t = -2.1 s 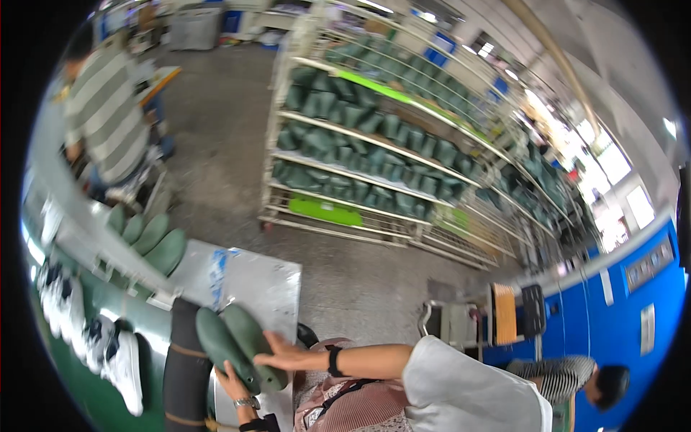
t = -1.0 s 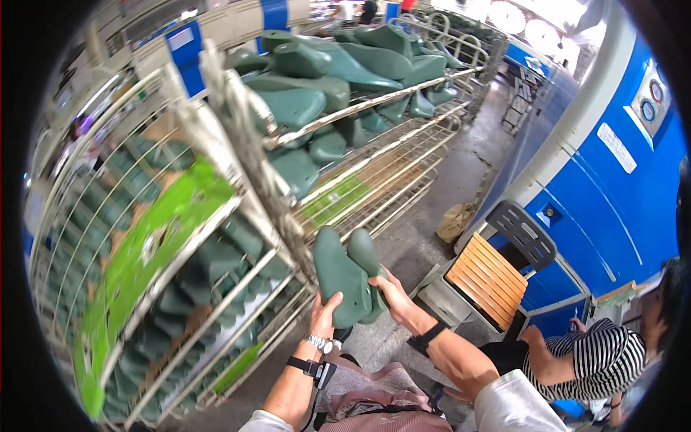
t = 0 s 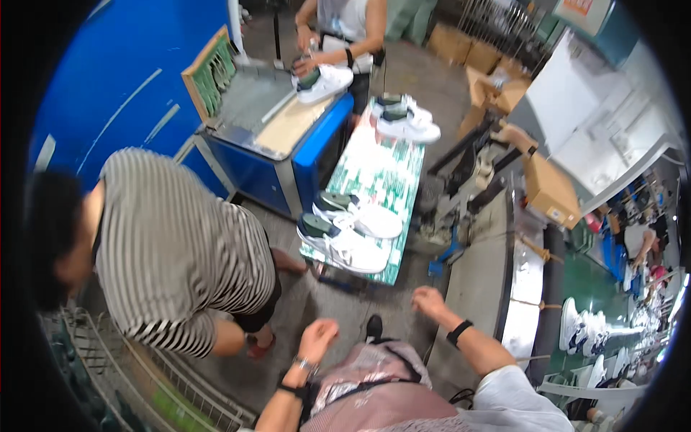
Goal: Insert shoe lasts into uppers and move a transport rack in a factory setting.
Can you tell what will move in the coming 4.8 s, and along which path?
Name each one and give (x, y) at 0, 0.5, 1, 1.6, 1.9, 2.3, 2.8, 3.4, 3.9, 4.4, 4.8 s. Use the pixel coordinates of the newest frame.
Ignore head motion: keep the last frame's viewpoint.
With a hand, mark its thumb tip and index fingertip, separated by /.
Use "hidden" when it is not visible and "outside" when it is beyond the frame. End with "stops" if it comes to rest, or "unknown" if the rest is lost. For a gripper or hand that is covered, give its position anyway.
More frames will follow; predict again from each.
white sneaker: (343, 246) (346, 244) (353, 239) (512, 240) (534, 255) (515, 208) (517, 208) (513, 207) (485, 234) (512, 237) (531, 255)
white sneaker: (360, 216) (360, 216) (368, 211) (534, 295) (544, 290) stops
green shoe last: (317, 226) (318, 228) (335, 228) (505, 222) (528, 228) hidden hidden hidden (497, 194) (541, 233) (514, 357)
green shoe last: (336, 201) (336, 201) (359, 201) (542, 279) (555, 279) stops
left hand: (336, 328)/(337, 325) (338, 232)/(350, 254) (358, 235)/(366, 242) (510, 252)/(514, 262) (534, 242)/(538, 254) (501, 196)/(497, 204) (509, 221)/(504, 223) (515, 233)/(511, 220) (469, 260)/(476, 233) (492, 255)/(501, 240) (540, 288)/(546, 271)
right hand: (414, 299)/(413, 293) (399, 219)/(401, 214) (384, 212)/(378, 207) (548, 295)/(545, 293) (534, 251)/(515, 248) (522, 187)/(531, 183) (514, 193)/(528, 178) (510, 194)/(533, 179) (528, 216)/(507, 220) (561, 243)/(547, 222) (520, 355)/(525, 360)

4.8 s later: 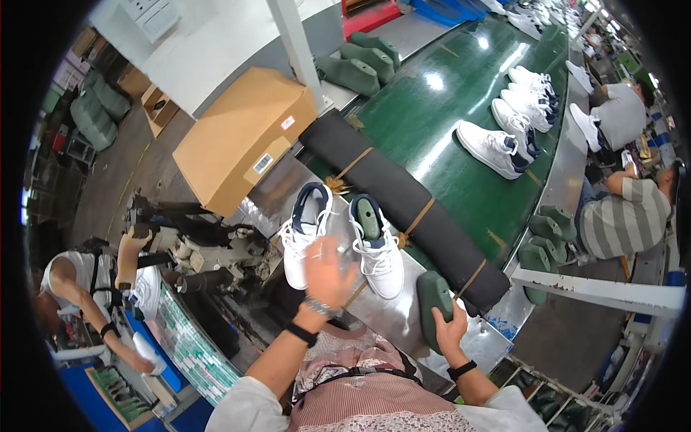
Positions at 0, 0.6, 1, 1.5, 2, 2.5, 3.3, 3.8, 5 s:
white sneaker: (377, 246) (324, 311) (209, 284) (218, 298) (221, 302) (220, 318) (226, 251) (228, 246) (268, 371)
green shoe last: (367, 219) (306, 258) hidden hidden hidden hidden hidden hidden (209, 294)
left hand: (354, 266)/(337, 239) (290, 322)/(282, 315) (201, 296)/(212, 286) (229, 314)/(251, 300) (218, 311)/(235, 292) (216, 325)/(232, 302) (224, 315)/(220, 308) (222, 315)/(213, 307) (265, 376)/(265, 363)
right hand: (437, 310)/(451, 301) (363, 274)/(327, 272) (171, 302)/(161, 252) (196, 323)/(168, 279) (202, 325)/(177, 286) (194, 325)/(173, 288) (196, 232)/(202, 230) (187, 219)/(191, 213) (181, 323)/(189, 316)

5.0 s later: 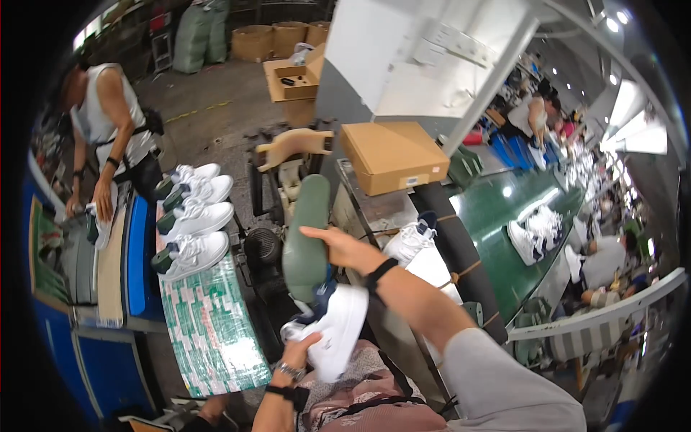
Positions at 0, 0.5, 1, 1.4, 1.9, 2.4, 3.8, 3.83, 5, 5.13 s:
white sneaker: (410, 241) (410, 241) (411, 245) (502, 222) hidden hidden hidden hidden hidden hidden
white sneaker: (329, 329) (409, 289) (432, 268) (484, 244) hidden hidden hidden hidden hidden hidden
green shoe last: hidden hidden (471, 331) (440, 325) (434, 360) outside hidden hidden hidden hidden
green shoe last: (307, 238) (478, 254) (446, 335) (451, 314) (446, 339) outside hidden hidden hidden hidden
white sneaker: (192, 256) (192, 256) (192, 256) (192, 256) (192, 256) (192, 256) (192, 256) (192, 256) (195, 255) (193, 274)
white sneaker: (197, 219) (197, 219) (197, 219) (197, 219) (197, 219) (197, 219) (197, 219) (197, 219) (202, 224) (204, 238)
green shoe last: (164, 259) (164, 259) (164, 259) (164, 259) (164, 259) (164, 259) (164, 259) (164, 259) (167, 260) (161, 278)
green shoe last: (167, 222) hidden hidden hidden hidden hidden hidden hidden (182, 228) (185, 249)
left hand: (322, 335)/(322, 325) (405, 292)/(392, 262) (434, 273)/(421, 254) (498, 264)/(503, 242) (441, 331)/(434, 331) outside outside outside (190, 256)/(184, 263) (184, 279)/(180, 283)
right hand: (302, 231)/(299, 235) (472, 280)/(506, 254) (453, 341)/(477, 324) (437, 340)/(451, 313) (443, 346)/(423, 368) outside (336, 389)/(337, 380) (344, 375)/(345, 367) (192, 216)/(196, 211) (212, 241)/(207, 229)

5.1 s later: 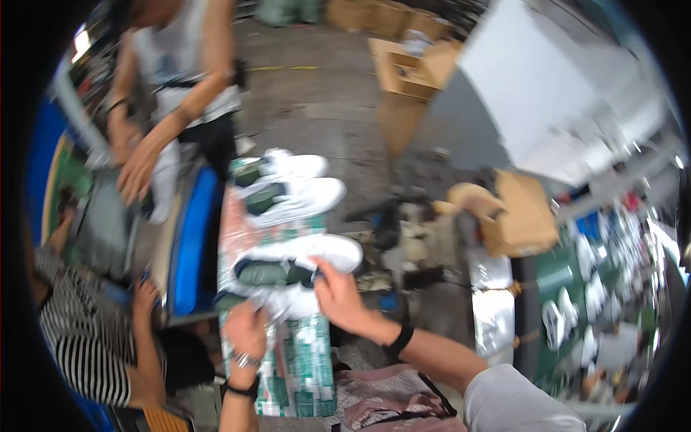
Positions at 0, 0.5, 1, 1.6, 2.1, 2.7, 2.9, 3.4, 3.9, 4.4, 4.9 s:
white sneaker: (275, 302) (322, 380) (488, 371) (469, 292) (467, 303) (466, 312) (451, 342) (403, 349) (501, 302) stops
white sneaker: (299, 262) (490, 352) (505, 347) (505, 347) (505, 347) (505, 347) (505, 347) (505, 347) (505, 347) (528, 370) (465, 293)
green shoe last: (231, 301) (271, 367) (473, 345) hidden hidden hidden hidden (458, 315) (501, 396) (513, 391) (513, 391)
green shoe last: (272, 273) (490, 339) (515, 332) (515, 332) (515, 332) (515, 332) (515, 332) (515, 332) (515, 332) (510, 336) hidden
left hand: (265, 310)/(258, 314) (317, 383)/(308, 388) (498, 391)/(489, 389) (438, 289)/(442, 287) (451, 316)/(469, 305) (444, 323)/(460, 313) (423, 360)/(429, 349) (376, 372)/(366, 349) (511, 350)/(511, 332) (529, 367)/(525, 362) (440, 289)/(448, 286)
right hand: (320, 281)/(312, 261) (516, 358)/(511, 346) (495, 345)/(467, 351) (472, 274)/(491, 249) (464, 294)/(491, 260) (468, 309)/(505, 281) (476, 351)/(503, 312) (496, 307)/(462, 306) (503, 396)/(506, 396) (545, 356)/(527, 348) (474, 293)/(501, 250)

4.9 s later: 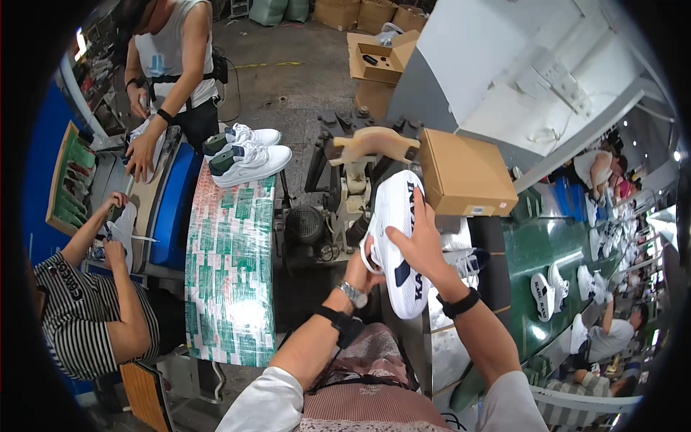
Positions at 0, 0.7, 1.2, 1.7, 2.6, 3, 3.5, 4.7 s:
white sneaker: (459, 265) (459, 265) (459, 265) (459, 265) (492, 281) (548, 310) hidden hidden
white sneaker: (402, 244) (395, 252) (392, 255) (307, 345) (473, 304) (532, 306) hidden hidden
green shoe last: (483, 372) (483, 372) (483, 372) (483, 372) (457, 379) (445, 368) (427, 425) hidden
green shoe last: hidden hidden hidden (336, 234) (458, 365) (453, 344) (444, 390) outside
left hand: (369, 236)/(384, 237) (363, 243)/(398, 241) (360, 248)/(395, 244) (299, 350)/(298, 324) (478, 309)/(487, 288) (463, 340)/(462, 334) (434, 405)/(426, 400) outside
right hand: (391, 231)/(422, 191) (371, 248)/(401, 203) (371, 263)/(412, 222) (374, 237)/(355, 224) (450, 372)/(476, 358) (449, 364)/(434, 376) outside/(423, 425) outside

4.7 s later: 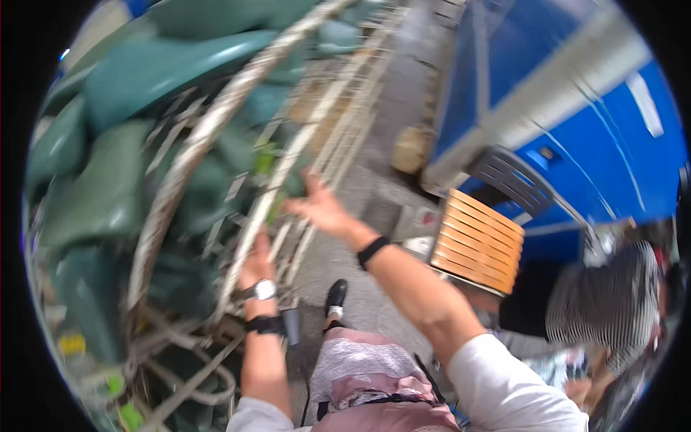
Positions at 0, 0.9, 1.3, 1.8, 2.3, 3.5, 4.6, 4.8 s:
white sneaker with green last: (566, 380) (566, 380) (566, 380) (566, 372) (586, 389) outside outside outside
white sneaker with green last: (573, 367) (573, 367) (573, 367) (573, 363) (602, 383) outside stops
left hand: (236, 243)/(248, 229) (482, 410)/(480, 407) (552, 394)/(551, 389) (564, 380)/(566, 372) (584, 385)/(583, 381) outside outside outside
right hand: (287, 205)/(301, 172) outside (554, 409)/(554, 406) (578, 363)/(571, 368) (599, 395)/(596, 391) outside outside outside

